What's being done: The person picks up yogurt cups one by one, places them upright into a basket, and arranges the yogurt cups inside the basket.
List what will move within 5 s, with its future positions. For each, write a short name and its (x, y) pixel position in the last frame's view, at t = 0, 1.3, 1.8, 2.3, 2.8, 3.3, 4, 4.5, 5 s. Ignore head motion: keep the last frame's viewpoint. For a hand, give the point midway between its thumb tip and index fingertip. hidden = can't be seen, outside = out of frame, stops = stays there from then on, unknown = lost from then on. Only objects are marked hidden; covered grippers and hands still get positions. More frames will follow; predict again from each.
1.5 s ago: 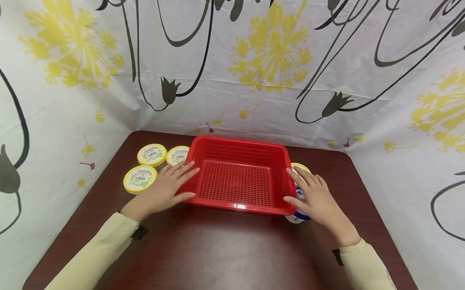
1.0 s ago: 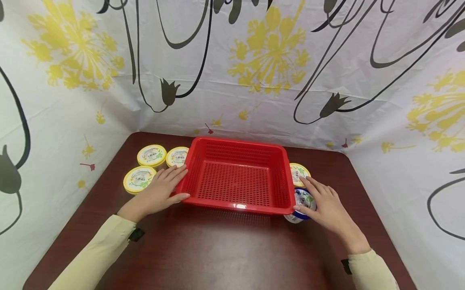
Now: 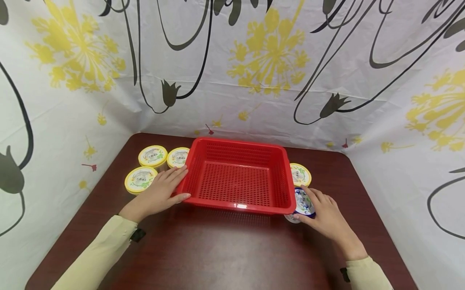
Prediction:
yogurt cup with blue lid: (301, 205) (320, 200) (320, 196) (320, 183) (311, 178) (295, 174) (279, 178) (271, 183) (261, 184)
right hand: (302, 202) (325, 194) (326, 189) (326, 178) (318, 174) (301, 169) (282, 174) (273, 180) (263, 181)

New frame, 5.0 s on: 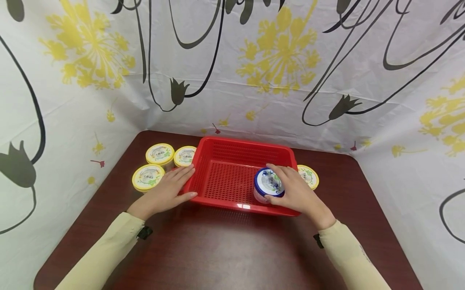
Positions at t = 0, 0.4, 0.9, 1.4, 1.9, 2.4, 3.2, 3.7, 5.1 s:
yogurt cup with blue lid: (269, 185) (263, 185) (251, 184) (242, 182) (232, 181) (228, 182) (220, 184) stops
right hand: (270, 182) (264, 182) (252, 181) (243, 180) (233, 179) (228, 180) (221, 182) stops

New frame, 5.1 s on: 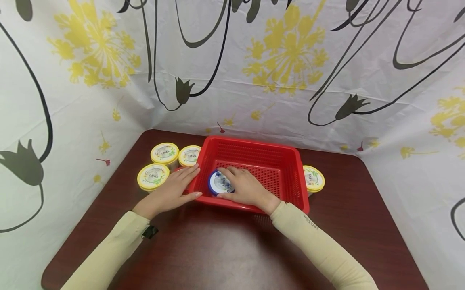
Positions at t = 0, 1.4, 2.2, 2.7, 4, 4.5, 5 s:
right hand: (222, 182) (230, 180) (250, 177) (259, 173) (278, 169) (285, 167) (292, 167)

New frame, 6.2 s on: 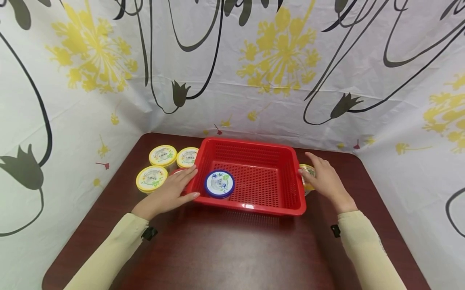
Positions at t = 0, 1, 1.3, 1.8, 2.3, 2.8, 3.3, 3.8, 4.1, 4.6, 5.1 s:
yogurt cup with yellow lid: (308, 179) (308, 179) (308, 179) (308, 178) (312, 176) (316, 170) (318, 167) (321, 161) (321, 160) (317, 157) (305, 156)
right hand: (307, 162) (311, 172) (310, 173) (310, 175) (317, 171) (323, 164) (324, 162) (327, 155) (326, 154) (323, 150) (310, 150)

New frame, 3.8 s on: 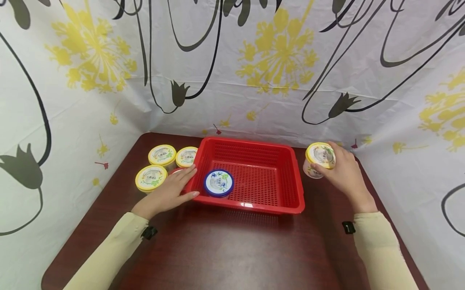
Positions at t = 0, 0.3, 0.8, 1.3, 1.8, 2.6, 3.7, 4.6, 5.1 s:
yogurt cup with yellow lid: (319, 160) (319, 159) (315, 155) (304, 154) (289, 155) (275, 161) (261, 170) (255, 177) (253, 180)
right hand: (325, 154) (325, 153) (321, 149) (308, 149) (294, 152) (278, 160) (264, 169) (257, 177) (255, 179)

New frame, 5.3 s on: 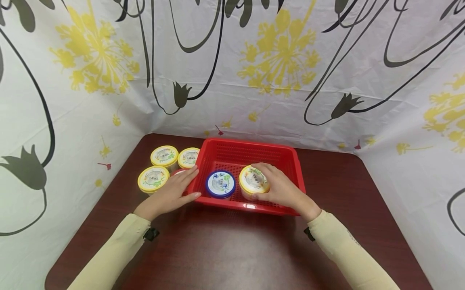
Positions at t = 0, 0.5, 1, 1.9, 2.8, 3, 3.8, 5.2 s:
yogurt cup with yellow lid: (254, 182) (252, 184) (251, 186) (248, 187) stops
right hand: (256, 182) (254, 183) (253, 186) (250, 187) (248, 187) (248, 187) (249, 188) (266, 181)

